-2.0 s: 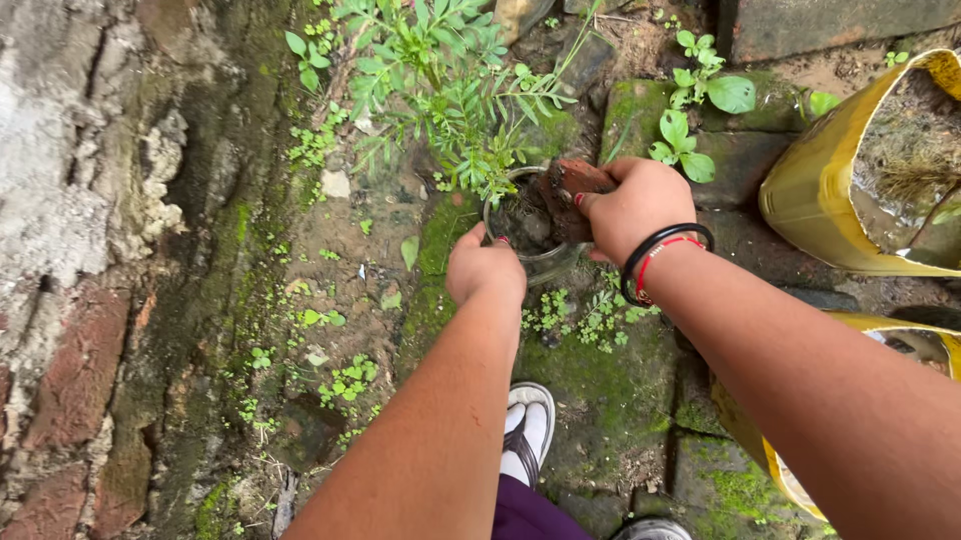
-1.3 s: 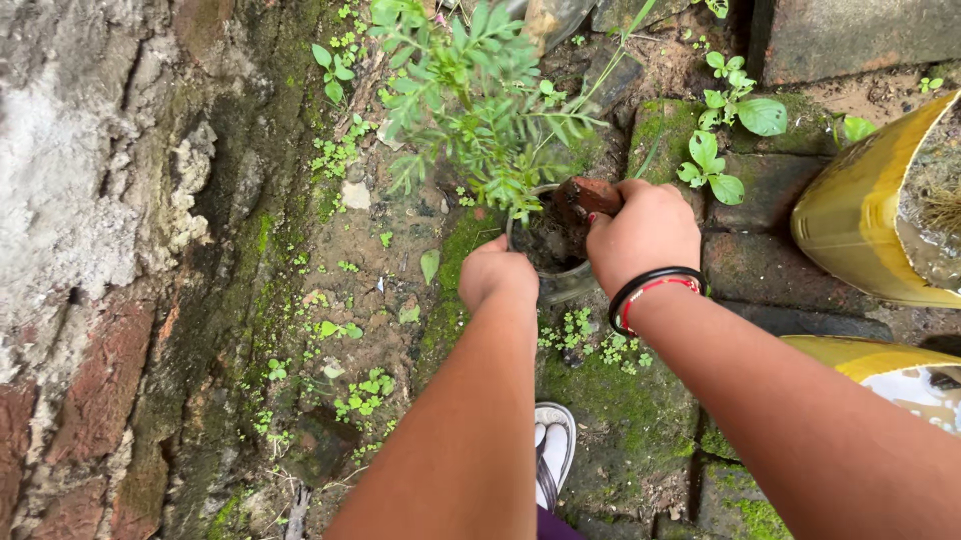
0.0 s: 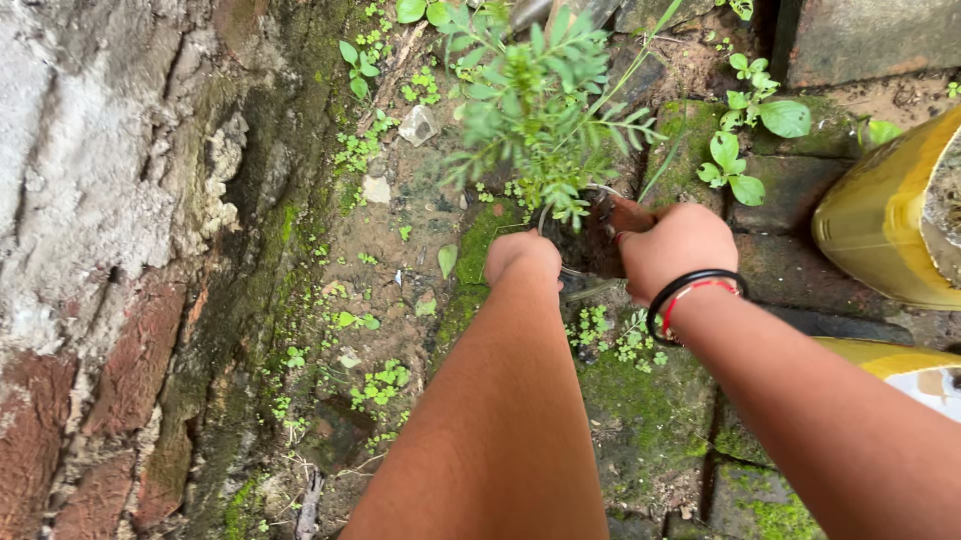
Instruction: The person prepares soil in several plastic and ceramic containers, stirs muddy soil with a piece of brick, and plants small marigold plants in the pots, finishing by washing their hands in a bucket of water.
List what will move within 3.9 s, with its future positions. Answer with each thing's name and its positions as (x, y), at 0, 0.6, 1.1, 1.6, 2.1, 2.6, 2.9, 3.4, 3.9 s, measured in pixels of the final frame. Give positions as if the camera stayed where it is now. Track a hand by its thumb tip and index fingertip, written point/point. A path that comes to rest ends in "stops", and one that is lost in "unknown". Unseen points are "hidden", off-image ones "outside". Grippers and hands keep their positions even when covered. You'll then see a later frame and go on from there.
reddish-brown brick piece: (622, 219) (603, 215) (587, 209) (589, 211) (600, 207) (570, 214) (584, 205) (580, 217) (602, 212)
left hand: (540, 235)/(526, 222) (528, 267)/(513, 253) (540, 255)/(523, 244) (543, 253)/(528, 244) (545, 248)/(532, 244) (544, 245)/(535, 244) (541, 241)/(533, 242) (545, 243)/(539, 247) (542, 241)/(539, 247)
right hand: (622, 237)/(642, 239) (602, 216)/(635, 239) (605, 225)/(616, 218) (607, 230)/(619, 224) (609, 224)/(621, 225) (595, 229)/(605, 218) (592, 218)/(613, 225) (600, 234)/(609, 221) (605, 232)/(621, 227)

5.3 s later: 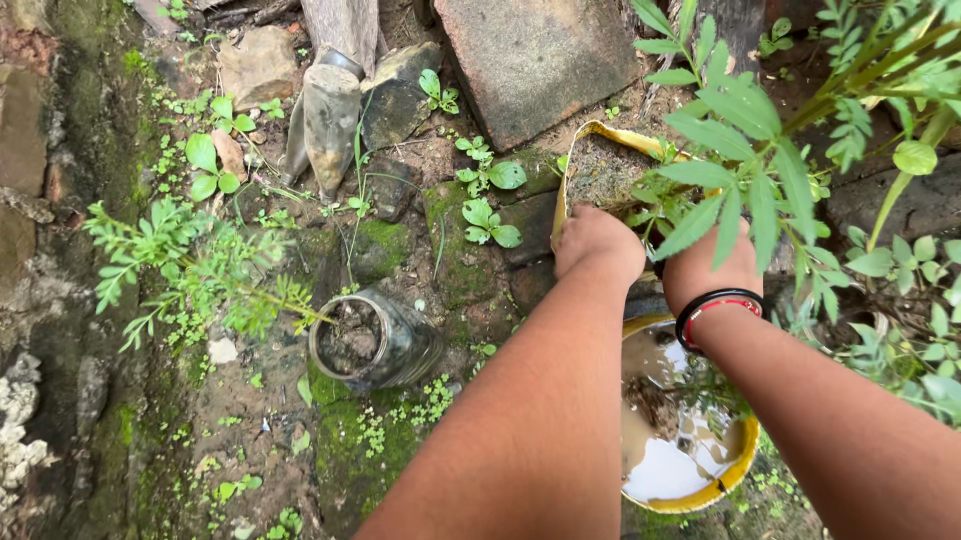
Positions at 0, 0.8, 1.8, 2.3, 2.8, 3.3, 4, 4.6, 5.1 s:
left hand: (611, 232)/(581, 218) (563, 225)/(564, 229) (571, 229)/(572, 237) (573, 233)/(574, 239) (580, 229)/(577, 236) (583, 224)/(577, 234) (582, 221)/(580, 231) stops
right hand: (682, 230)/(710, 227) (673, 235)/(691, 244) (619, 244)/(638, 244) (601, 222)/(614, 220) (600, 223)/(612, 212) (600, 219)/(614, 213) (602, 218)/(605, 213) (606, 220)/(620, 212) (608, 222)/(616, 217)

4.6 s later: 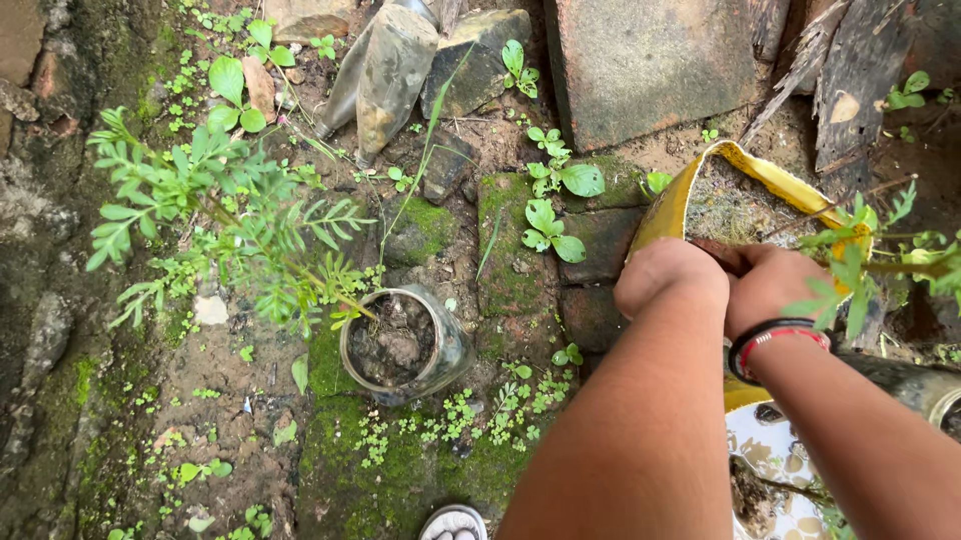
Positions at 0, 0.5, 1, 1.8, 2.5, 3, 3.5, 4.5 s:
reddish-brown brick piece: (722, 255) (717, 254) (721, 255) (728, 257) (721, 258) (707, 259) (703, 256) (715, 250)
right hand: (713, 263)/(725, 255) (713, 265)/(717, 259) (738, 269)/(739, 258) (713, 267)/(722, 254) (713, 272)/(716, 265) (711, 269)/(726, 271) (694, 259)/(716, 261) (702, 261)/(711, 249)

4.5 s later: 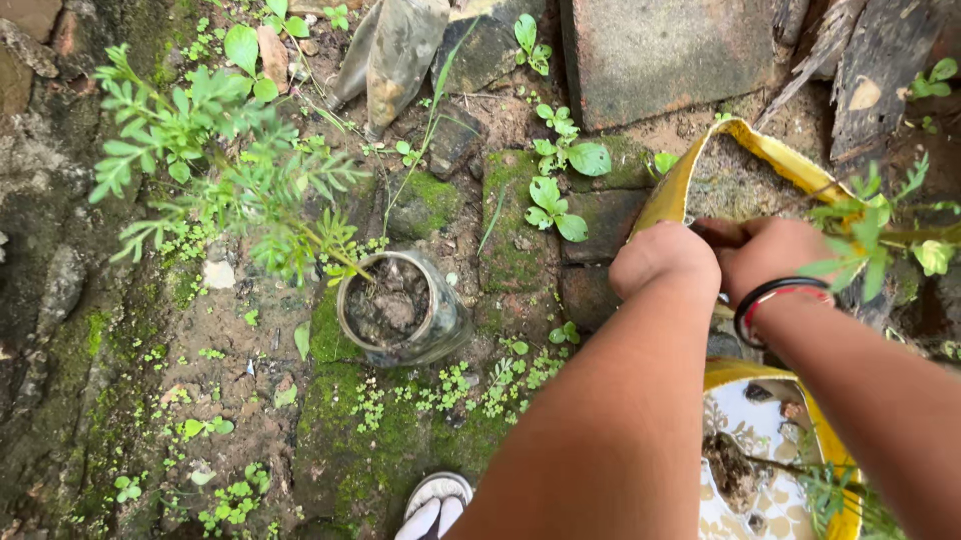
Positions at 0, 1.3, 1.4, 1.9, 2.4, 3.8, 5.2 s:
left hand: (676, 243)/(672, 248) (680, 242)/(670, 248) (680, 241)/(670, 249) (683, 243)/(674, 248) (684, 241)/(670, 248) (680, 240)/(667, 246) (699, 231)/(658, 252)
right hand: (705, 243)/(715, 232) (709, 245)/(710, 236) (710, 245)/(712, 239) (703, 243)/(719, 238) (712, 252)/(716, 249) (724, 253)/(736, 242) (717, 247)/(721, 247)

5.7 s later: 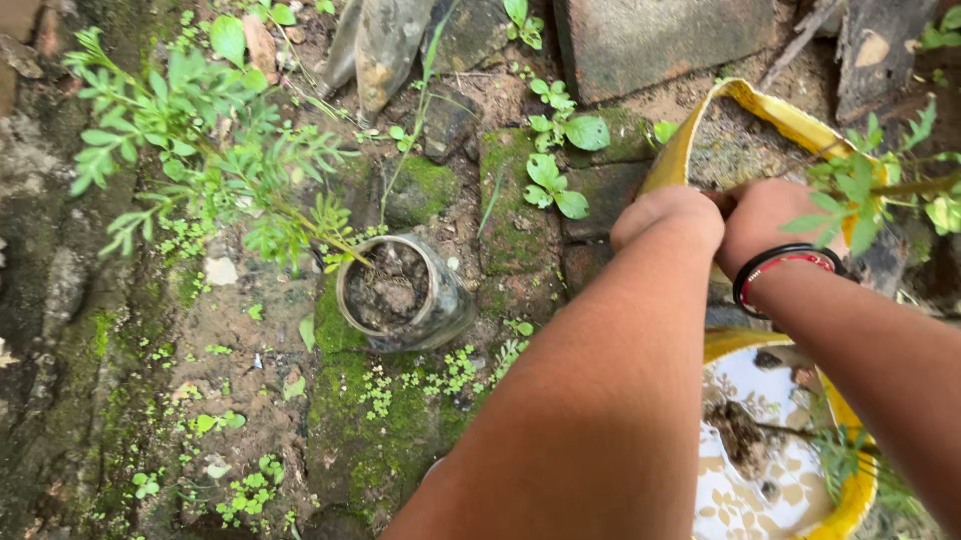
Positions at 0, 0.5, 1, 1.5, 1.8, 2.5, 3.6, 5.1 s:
reddish-brown brick piece: (721, 202) (716, 200) (710, 197) (717, 214) (751, 254) (756, 420) (760, 409) (749, 400)
left hand: (677, 200)/(675, 225) (683, 197)/(673, 229) (691, 204)/(673, 236) (697, 224)/(669, 228) (665, 328)/(646, 305) (644, 433)/(654, 363) (648, 432)/(654, 357) (651, 370)/(652, 365)
right hand: (714, 202)/(735, 209) (728, 213)/(728, 208) (719, 211)/(724, 207) (719, 225)/(720, 216) (747, 271)/(776, 258) (769, 437)/(777, 434) (763, 429)/(785, 420) (753, 418)/(770, 411)

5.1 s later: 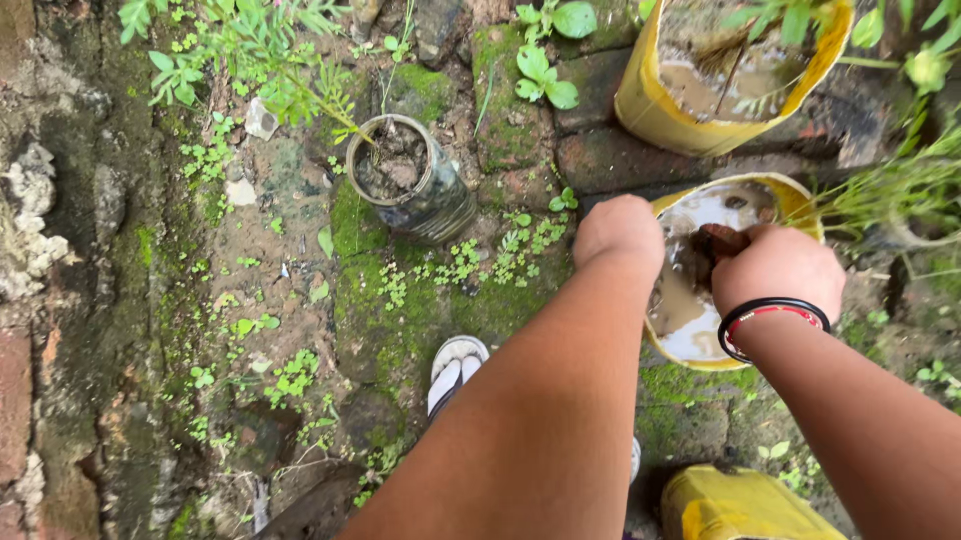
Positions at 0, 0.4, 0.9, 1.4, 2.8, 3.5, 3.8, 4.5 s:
reddish-brown brick piece: (722, 241) (712, 225) (701, 220) (737, 266) (751, 282) (774, 294) (746, 317) (749, 315)
left hand: (635, 225)/(638, 226) (634, 225)/(635, 226) (629, 227)/(631, 228) (631, 220)/(631, 224) (639, 218)/(638, 223) (639, 232)/(638, 227) (636, 289)/(628, 247) (620, 247)/(630, 281)
right hand: (725, 255)/(742, 250) (713, 249)/(730, 228) (696, 240)/(719, 230) (740, 279)/(752, 268) (738, 281)/(762, 300) (755, 295)/(781, 315) (744, 336)/(755, 328) (746, 328)/(756, 307)

